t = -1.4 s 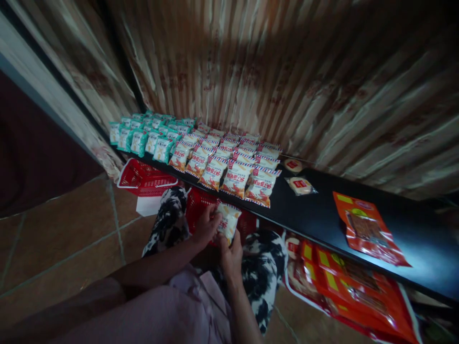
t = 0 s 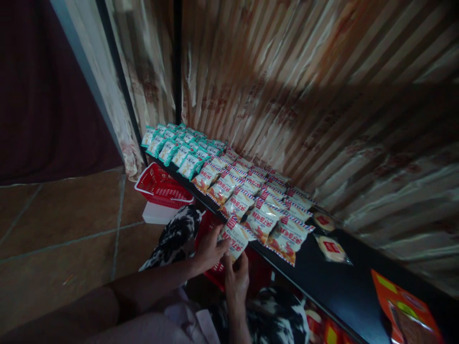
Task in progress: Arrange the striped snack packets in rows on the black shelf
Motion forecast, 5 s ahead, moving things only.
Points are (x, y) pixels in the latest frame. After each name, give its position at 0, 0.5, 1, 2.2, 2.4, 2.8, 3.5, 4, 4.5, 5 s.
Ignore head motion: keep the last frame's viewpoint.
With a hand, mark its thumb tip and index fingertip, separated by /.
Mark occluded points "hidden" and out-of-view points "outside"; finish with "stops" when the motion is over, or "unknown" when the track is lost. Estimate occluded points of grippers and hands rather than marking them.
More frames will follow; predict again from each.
white snack packet with striped edges: (235, 240) (240, 241) (249, 251) (274, 261) (270, 254) (252, 234) (235, 213) (223, 201) (216, 189) (220, 189)
left hand: (228, 240)/(228, 228) (232, 242)/(231, 229) (241, 250)/(241, 240) (260, 262)/(261, 247) (255, 256)/(256, 242) (239, 240)/(240, 227) (225, 218)/(225, 206) (214, 205)/(214, 195) (208, 192)/(206, 183) (211, 190)/(210, 181)
right hand: (228, 252)/(235, 247) (233, 253)/(240, 250) (242, 261)/(250, 257) (272, 268)/(272, 267) (267, 262)/(268, 261) (253, 245)/(254, 242) (234, 222)/(239, 218) (221, 211)/(235, 207) (212, 205)/(224, 194) (224, 210)/(226, 196)

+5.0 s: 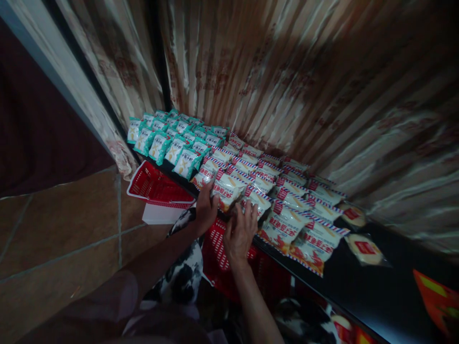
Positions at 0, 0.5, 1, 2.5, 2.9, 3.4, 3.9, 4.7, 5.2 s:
white snack packet with striped edges: (227, 192) (231, 191) (231, 190) (232, 184) (232, 186) (235, 184) (233, 188) stops
left hand: (216, 195)/(213, 183) (219, 196)/(219, 186) (223, 204)/(220, 190) (230, 201)/(227, 186) (231, 199)/(228, 186) (232, 198)/(229, 184) (234, 200)/(232, 187) stops
right hand: (234, 220)/(236, 203) (235, 220)/(236, 204) (232, 214)/(232, 200) (240, 203)/(238, 190) (244, 204)/(242, 194) (245, 202)/(245, 193) (258, 174)/(254, 166) (247, 168)/(246, 169) (242, 169)/(241, 174)

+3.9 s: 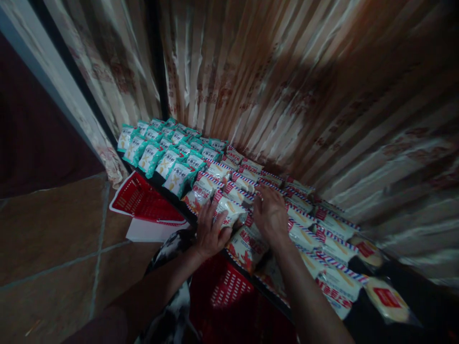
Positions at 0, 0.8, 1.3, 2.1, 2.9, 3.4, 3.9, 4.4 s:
left hand: (229, 229)/(227, 213) (227, 227)/(231, 214) (228, 227)/(231, 214) (231, 226)/(230, 209) (219, 227)/(217, 208) (197, 212)/(199, 200) unknown
right hand: (258, 199)/(254, 189) (245, 189)/(243, 190) (239, 190)/(238, 195) (242, 186)/(240, 188) (225, 231)/(219, 217) (184, 217)/(187, 200) (185, 213)/(188, 198) (208, 237)/(220, 220)

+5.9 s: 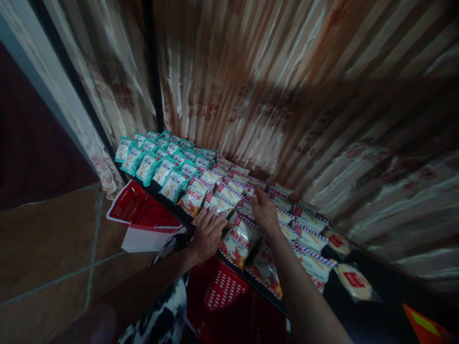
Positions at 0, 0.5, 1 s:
left hand: (220, 233)/(228, 223) (229, 228)/(234, 225) (231, 222)/(232, 219)
right hand: (254, 195)/(253, 189) (248, 187)/(244, 187) (242, 185)/(239, 191)

